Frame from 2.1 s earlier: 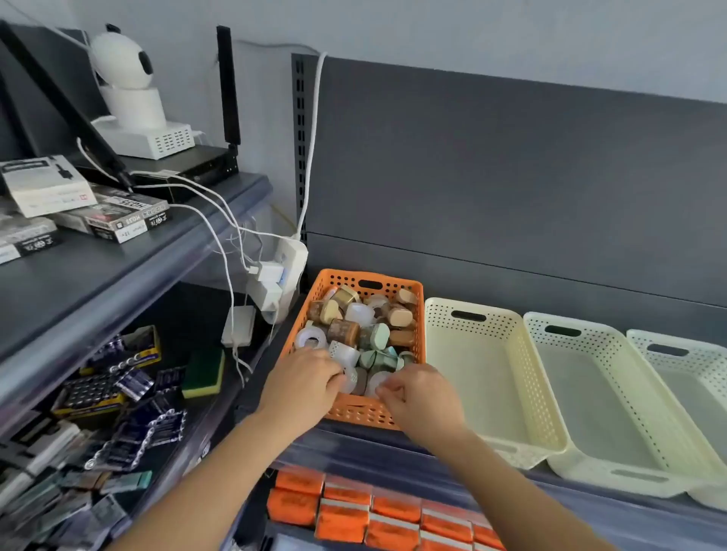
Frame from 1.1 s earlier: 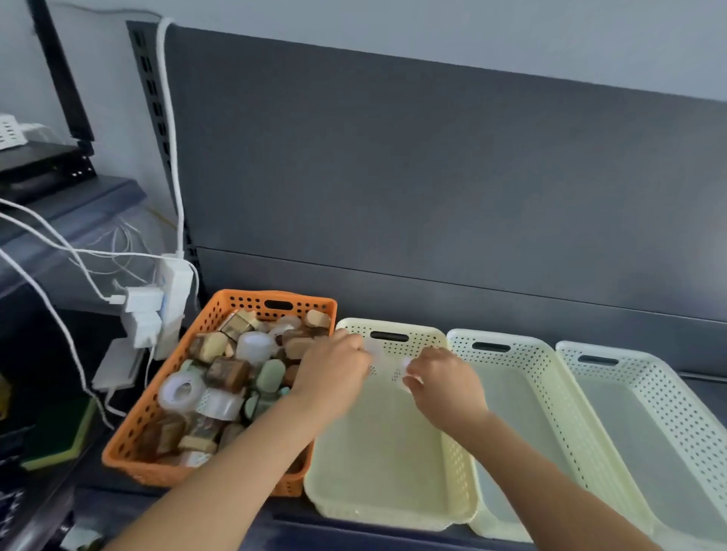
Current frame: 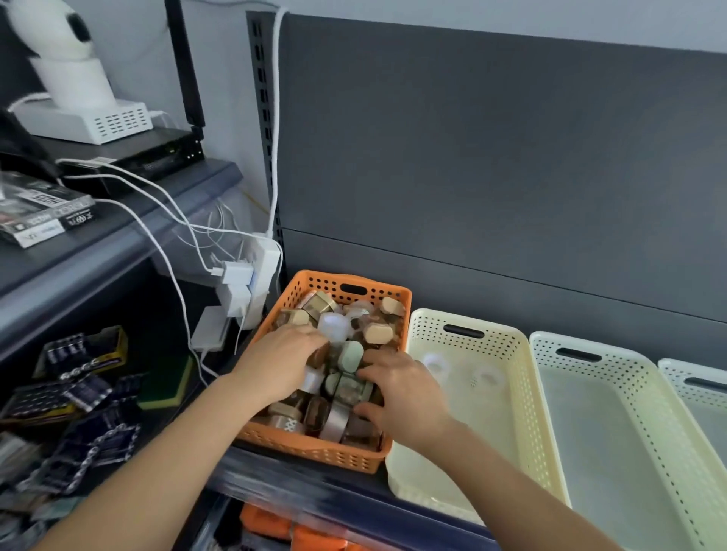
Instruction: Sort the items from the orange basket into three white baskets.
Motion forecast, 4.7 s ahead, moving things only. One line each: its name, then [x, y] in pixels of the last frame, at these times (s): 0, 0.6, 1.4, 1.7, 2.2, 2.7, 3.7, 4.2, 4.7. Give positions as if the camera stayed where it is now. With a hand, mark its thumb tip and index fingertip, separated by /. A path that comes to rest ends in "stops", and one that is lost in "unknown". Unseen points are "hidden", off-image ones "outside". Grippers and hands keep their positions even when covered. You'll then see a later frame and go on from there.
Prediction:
brown pencil sharpener: [317, 352] [317, 347] [569, 378] stops
green pencil sharpener: [351, 391] [373, 372] [611, 394] [601, 398] [606, 389] stops
green pencil sharpener: [349, 357] [349, 357] [349, 357] [349, 357] [349, 357] [349, 357] [377, 334] [525, 384] [582, 427]
green pencil sharpener: hidden [340, 383] [340, 383] [340, 383] [340, 383] [340, 383] [422, 361] [560, 391] [629, 445]
left hand: [291, 353]/[334, 328] [315, 350]/[322, 327] [562, 385]/[579, 372] [548, 405]/[549, 395] [486, 369]/[484, 363] [296, 384]/[315, 367] [393, 348]/[385, 306] [535, 397]/[534, 351] [556, 429]/[560, 433]
right hand: [354, 402]/[356, 373] [368, 389]/[378, 357] [621, 402]/[630, 384] [625, 408]/[613, 391] [532, 384]/[524, 358] [368, 402]/[364, 369] [407, 371]/[419, 339] [546, 401]/[557, 370] [634, 449]/[623, 439]

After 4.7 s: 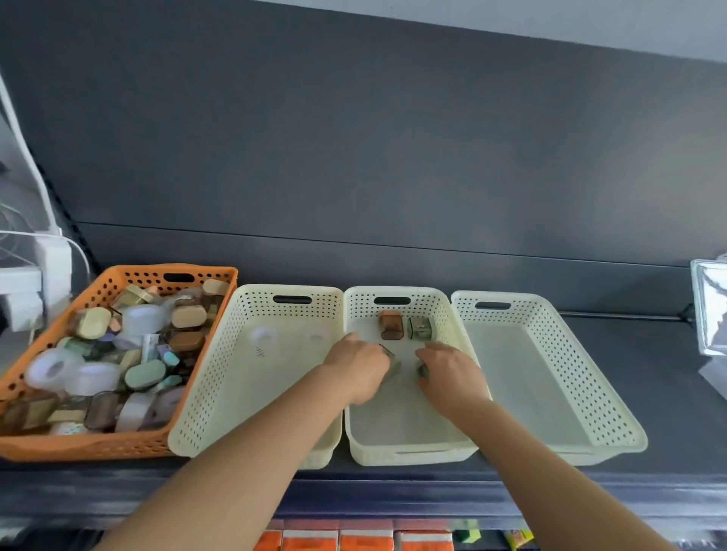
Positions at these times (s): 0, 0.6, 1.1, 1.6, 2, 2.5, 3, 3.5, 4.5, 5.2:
clear tape roll: [53, 370] [53, 370] [61, 358] [68, 345] [229, 332] [239, 344] [248, 356] [257, 366] stops
clear tape roll: [93, 378] [93, 378] [93, 378] [93, 357] [257, 338] [270, 351] [284, 363] [297, 376] stops
yellow pencil sharpener: [69, 411] [69, 411] [69, 411] [69, 411] [69, 411] [69, 411] [76, 410] [82, 408] [349, 365] [381, 402]
brown pencil sharpener: [103, 410] [103, 410] [103, 410] [103, 410] [103, 410] [103, 410] [104, 409] [104, 409] [383, 364] [420, 402]
left hand: [363, 369]/[372, 372] [241, 343]/[257, 335] [21, 390]/[53, 381] [56, 348]/[66, 345] [212, 335]/[218, 336] [241, 372]/[251, 371] [93, 363]/[125, 354] [44, 406]/[103, 381] [351, 369]/[360, 337] [369, 384]/[379, 372]
right hand: [424, 370]/[420, 365] [327, 343]/[316, 322] [88, 395]/[99, 368] [91, 360]/[102, 351] [257, 347]/[263, 338] [300, 380]/[311, 370] [143, 373]/[142, 361] [81, 425]/[93, 394] [375, 374]/[388, 355] [404, 384]/[405, 365]

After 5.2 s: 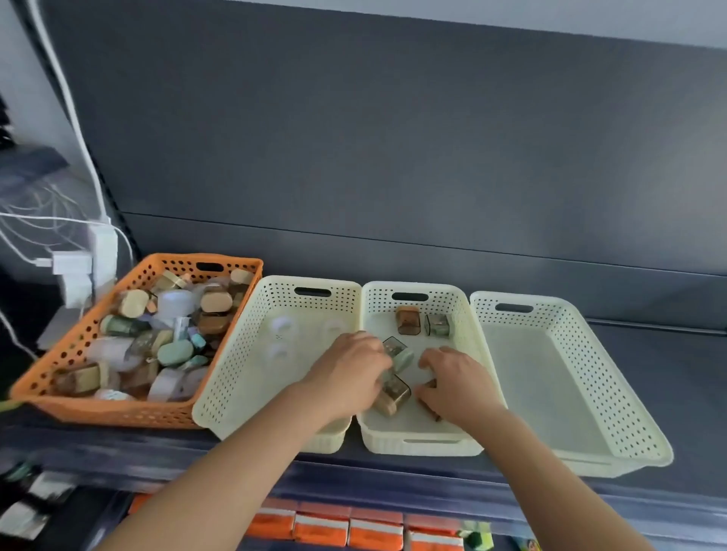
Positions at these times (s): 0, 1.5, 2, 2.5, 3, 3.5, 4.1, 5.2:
clear tape roll: [112, 395] [172, 335] [221, 369] [264, 400] stops
clear tape roll: [166, 385] [197, 318] [316, 391] hidden hidden hidden [303, 407] [303, 407]
yellow pencil sharpener: [152, 342] [152, 342] [152, 342] [152, 342] [152, 342] [144, 339] [350, 325] hidden
green pencil sharpener: [175, 352] [175, 352] [175, 352] [171, 354] [167, 356] [171, 325] [381, 332] hidden
left hand: [380, 375]/[390, 364] [160, 332]/[165, 327] [259, 380]/[271, 377] [216, 341]/[229, 334] [94, 364]/[91, 365] [123, 339]/[148, 310] [349, 327]/[355, 308] [304, 310]/[312, 303]
right hand: [415, 378]/[417, 360] [191, 329]/[197, 316] [292, 395]/[301, 377] [240, 363]/[247, 351] [170, 357]/[165, 341] [163, 333]/[171, 315] [380, 341]/[391, 323] [369, 322]/[368, 302]

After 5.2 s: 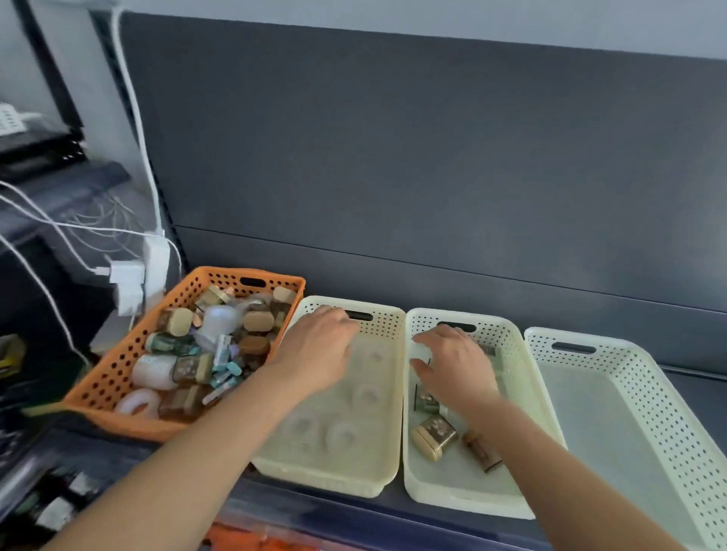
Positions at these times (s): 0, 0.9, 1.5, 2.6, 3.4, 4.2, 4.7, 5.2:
yellow pencil sharpener: [176, 322] [176, 322] [176, 322] [176, 322] hidden [229, 334] [396, 349] [444, 391]
brown pencil sharpener: [253, 344] [253, 344] [253, 344] [253, 344] [253, 344] [263, 328] [440, 350] [462, 393]
left hand: [347, 337]/[355, 330] [146, 355]/[168, 347] [136, 357]/[156, 346] [300, 395]/[325, 361] [228, 352]/[228, 355] [222, 340]/[237, 309] [396, 354]/[400, 327] [420, 408]/[461, 369]
right hand: [414, 354]/[413, 332] [177, 377]/[186, 358] [152, 386]/[178, 358] [347, 403]/[346, 370] [264, 360]/[263, 339] [247, 341]/[254, 317] [425, 358]/[438, 337] [479, 411]/[473, 416]

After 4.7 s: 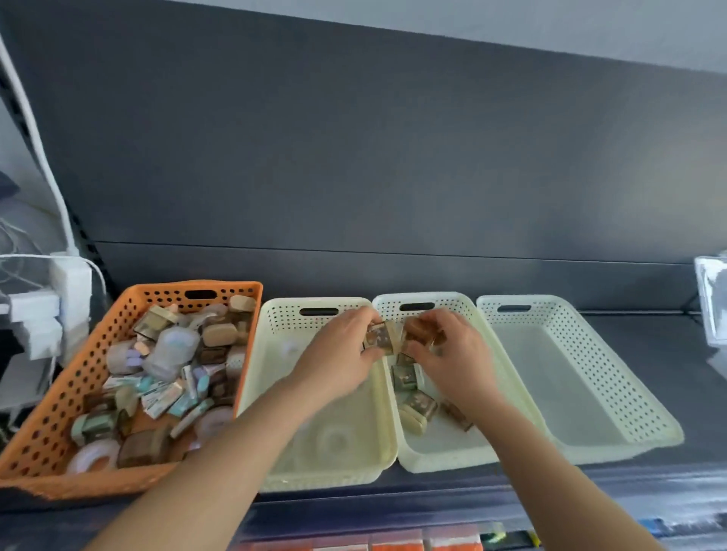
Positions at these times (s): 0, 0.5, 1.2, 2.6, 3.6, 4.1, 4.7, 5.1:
yellow pencil sharpener: [382, 337] [425, 368] [415, 382] stops
brown pencil sharpener: [420, 331] [438, 366] stops
green pencil sharpener: [95, 427] [95, 427] hidden [257, 345] [464, 432] stops
brown pencil sharpener: [145, 448] [145, 448] hidden [297, 339] [455, 386] [452, 381] stops
clear tape roll: [94, 458] [94, 458] [94, 458] [94, 458] [94, 458] [121, 433] [154, 403] [175, 383]
clear tape roll: [214, 425] [214, 425] [214, 425] [214, 425] [214, 425] [214, 425] [200, 431] [208, 379]
left hand: [383, 342]/[381, 316] [408, 388]/[437, 345] [204, 402]/[209, 400] [266, 342]/[265, 305] [435, 414]/[430, 397] [180, 415]/[184, 420] [132, 456]/[130, 450] [167, 380]/[170, 391]
right hand: [410, 341]/[418, 319] [458, 379]/[452, 385] [262, 398]/[258, 383] [289, 362]/[295, 324] [452, 392]/[446, 371] [244, 403]/[240, 385] [189, 417]/[207, 416] [211, 380]/[214, 372]

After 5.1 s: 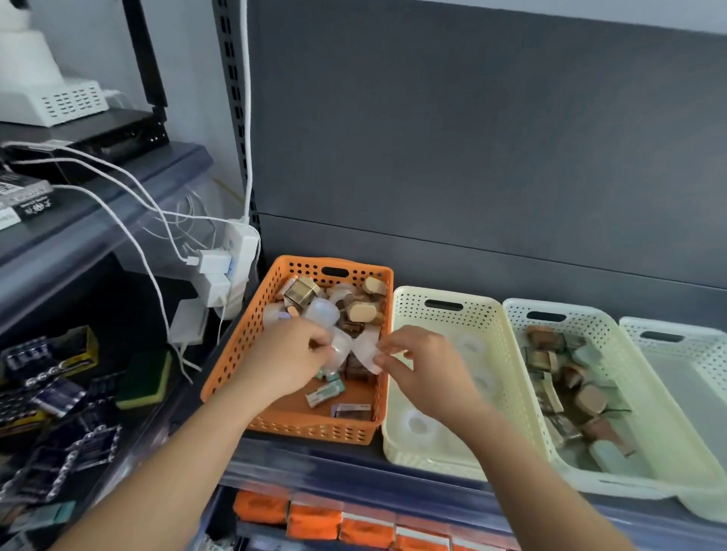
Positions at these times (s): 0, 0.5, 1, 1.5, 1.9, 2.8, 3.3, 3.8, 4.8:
clear tape roll: [335, 348] hidden hidden hidden hidden [423, 403] stops
clear tape roll: [368, 350] hidden hidden hidden hidden hidden hidden hidden [483, 416]
yellow pencil sharpener: [270, 354] [270, 354] [270, 354] hidden hidden [581, 373] [595, 426] [587, 423] [569, 416]
brown pencil sharpener: hidden hidden hidden [346, 404] [341, 406] [593, 384] [619, 413] [646, 443] [646, 443]
left hand: [331, 344]/[331, 354] [459, 406]/[466, 382] [392, 379]/[393, 371] [267, 357]/[290, 335] [279, 373]/[292, 345] [572, 375]/[581, 335] [576, 414]/[573, 391] [456, 360]/[451, 358] [293, 360]/[305, 335]
right hand: [373, 351]/[372, 344] [486, 422]/[483, 405] [431, 401]/[424, 389] [348, 408]/[352, 405] [329, 413]/[341, 402] [590, 387]/[590, 357] [608, 392]/[609, 398] [491, 377]/[482, 361] [343, 397]/[334, 389]

